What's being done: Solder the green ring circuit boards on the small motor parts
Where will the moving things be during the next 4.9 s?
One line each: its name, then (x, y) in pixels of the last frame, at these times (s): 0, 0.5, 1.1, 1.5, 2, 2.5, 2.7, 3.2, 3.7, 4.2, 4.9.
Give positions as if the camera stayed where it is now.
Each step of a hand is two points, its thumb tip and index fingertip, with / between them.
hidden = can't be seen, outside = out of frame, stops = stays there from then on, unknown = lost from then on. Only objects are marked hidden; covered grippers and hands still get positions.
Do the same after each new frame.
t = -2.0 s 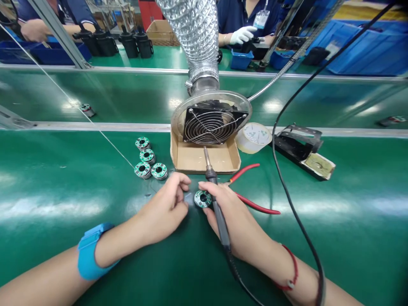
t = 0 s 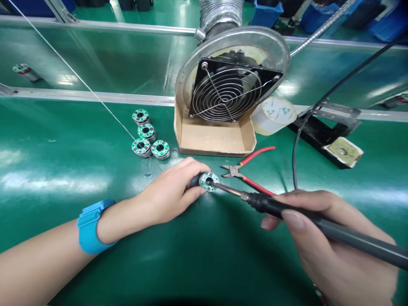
black soldering iron: (303, 219) (299, 172) (289, 173) (268, 191) (280, 159) (309, 163) (301, 163) (326, 194) (284, 198) (243, 192) (255, 198)
red-handled cutters: (245, 171) (245, 171) (262, 179) (241, 195) (255, 156) (246, 170) stops
thin solder wire: (80, 79) outside outside outside outside outside outside outside outside outside (36, 68)
motor part with green ring board: (208, 181) (210, 183) (211, 184) (207, 187) (138, 76) (87, 46) (57, 29) stops
motor part with green ring board: hidden hidden hidden (148, 72) (148, 72) (148, 72) (134, 67) (193, 164) (221, 205) (211, 186) (211, 178)
left hand: (200, 186)/(209, 177) (200, 189)/(213, 178) (210, 194)/(208, 178) (210, 195)/(204, 180) (148, 93)/(139, 85) (134, 80)/(116, 55) (147, 77)/(143, 71) (197, 176)/(201, 154) (234, 229)/(228, 206) (210, 196)/(210, 185) (198, 183)/(203, 185)
right hand: (281, 205)/(278, 207) (272, 169)/(269, 154) (256, 185)/(263, 168) (256, 199)/(245, 187) (262, 170)/(260, 154) (288, 153)/(286, 134) (283, 155)/(284, 137) (279, 176)/(274, 160) (228, 188)/(226, 154) (212, 191)/(223, 158) (221, 180)/(225, 159)

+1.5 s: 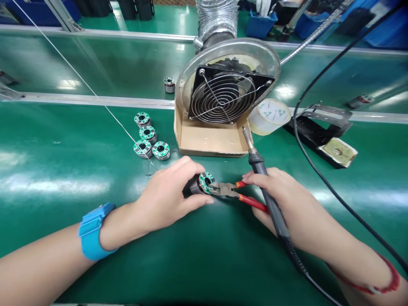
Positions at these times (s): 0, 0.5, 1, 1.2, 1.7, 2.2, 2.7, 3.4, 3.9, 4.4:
black soldering iron: (265, 189) (276, 158) (304, 162) (296, 162) (314, 188) (276, 193) (239, 189) (249, 193) (294, 222) (291, 217)
red-handled cutters: (238, 193) (252, 156) (244, 169) stops
thin solder wire: (82, 81) (82, 81) (82, 81) (82, 81) (82, 81) (82, 81) (82, 81) (41, 67) (65, 68) (83, 85)
motor part with green ring board: (204, 183) (141, 82) (96, 57) (71, 42) stops
motor part with green ring board: (170, 85) (170, 85) (170, 85) (129, 59) (192, 164) (217, 202) (210, 185) (210, 176) stops
left hand: (209, 193)/(202, 179) (149, 97)/(141, 89) (135, 84)/(119, 61) (148, 82)/(144, 76) (195, 174)/(200, 154) (231, 224)/(226, 203) (208, 194)/(209, 184) (197, 181)/(201, 184) (190, 175)/(192, 185) (193, 176)/(194, 184)
right hand: (253, 197)/(242, 185) (259, 170)/(257, 154) (283, 153)/(281, 134) (279, 154)/(280, 137) (272, 173)/(266, 158) (224, 185)/(223, 153) (210, 189)/(221, 158) (218, 178)/(221, 158) (258, 203)/(254, 194) (253, 197)/(248, 191)

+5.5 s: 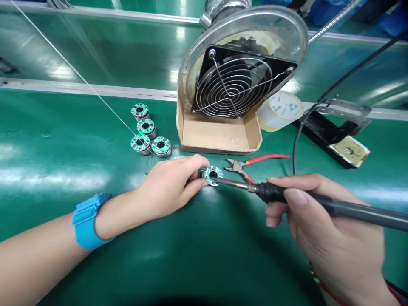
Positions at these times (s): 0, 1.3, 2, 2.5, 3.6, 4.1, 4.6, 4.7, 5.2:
black soldering iron: (309, 201) (289, 167) (286, 191) (277, 198) (275, 194) (279, 175) (306, 161) (305, 163) (329, 172)
red-handled cutters: (247, 167) (247, 167) (259, 190) (246, 193) (243, 184) (254, 164) (250, 168) stops
thin solder wire: (80, 76) (45, 16) stops
motor part with green ring board: (212, 176) (216, 178) (209, 176) (211, 178) (211, 165) (110, 48) (52, 22) stops
motor part with green ring board: hidden hidden hidden hidden (168, 63) (168, 63) (136, 64) (132, 65) (105, 148)
left hand: (198, 178)/(205, 172) (207, 184)/(218, 170) (207, 186)/(198, 175) (204, 184)/(198, 177) (200, 173)/(201, 163) (130, 70)/(119, 61) (144, 74)/(137, 57) (145, 75)/(140, 66) (113, 157)/(118, 148)
right hand: (282, 182)/(270, 182) (265, 173)/(267, 153) (261, 200)/(263, 180) (259, 201)/(252, 188) (257, 193)/(251, 180) (260, 178)/(260, 162) (290, 153)/(289, 134) (292, 154)/(290, 137) (303, 168)/(300, 153)

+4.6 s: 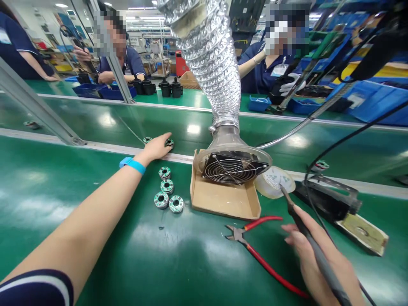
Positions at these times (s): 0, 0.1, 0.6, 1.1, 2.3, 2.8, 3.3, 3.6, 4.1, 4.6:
black soldering iron: (309, 240) (307, 242) (320, 257) (282, 281) (241, 258) outside outside (310, 305) (303, 295) (304, 294)
thin solder wire: (131, 129) (131, 129) (131, 129) (131, 129) (125, 147) (147, 141) (150, 146) (144, 150) (144, 156) (143, 158)
motor part with green ring board: (169, 144) (167, 144) (139, 203) (227, 278) (223, 245) stops
left hand: (172, 145)/(169, 135) (172, 146)/(170, 140) (139, 209)/(143, 200) (231, 300)/(243, 270) (198, 240)/(204, 233) (203, 238)/(212, 239) (206, 239)/(216, 240) (213, 247)/(224, 235) (213, 246)/(222, 237) (214, 246)/(223, 239)
right hand: (290, 228)/(287, 207) (291, 229)/(289, 210) (297, 248)/(293, 232) (240, 265)/(241, 227) (232, 253)/(220, 225) (273, 288)/(275, 284) (270, 282)/(272, 282) (273, 276)/(276, 281) (274, 268)/(276, 276) (272, 263)/(275, 270)

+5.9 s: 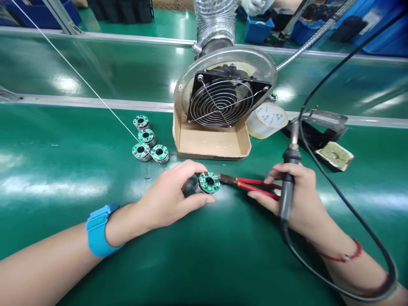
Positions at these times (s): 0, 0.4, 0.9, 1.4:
black soldering iron: (289, 178) (283, 194) (267, 206) (272, 182)
red-handled cutters: (247, 184) (254, 186) (238, 196) (246, 172)
motor part with green ring board: (208, 183) (207, 184) (206, 184) (200, 179)
left hand: (209, 194)/(208, 179) (209, 194)/(204, 181) (203, 192)/(201, 181) (184, 178)/(192, 159)
right hand: (249, 189)/(265, 168) (258, 197)/(259, 180) (258, 206)/(246, 198) (250, 185)/(253, 168)

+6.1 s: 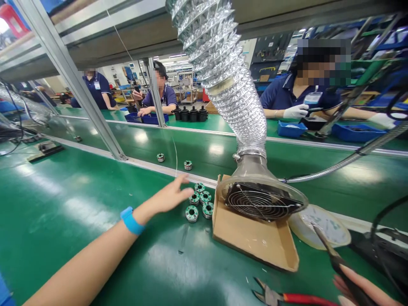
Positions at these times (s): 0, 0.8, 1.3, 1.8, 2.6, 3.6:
thin solder wire: (167, 128) (167, 128) (167, 128) (167, 128) (167, 128) (176, 160)
motor part with green ring board: (188, 165) (166, 216) outside outside outside (245, 291)
left hand: (194, 190)/(189, 173) (168, 221)/(171, 213) outside outside outside/(228, 245) (230, 280)/(228, 292)

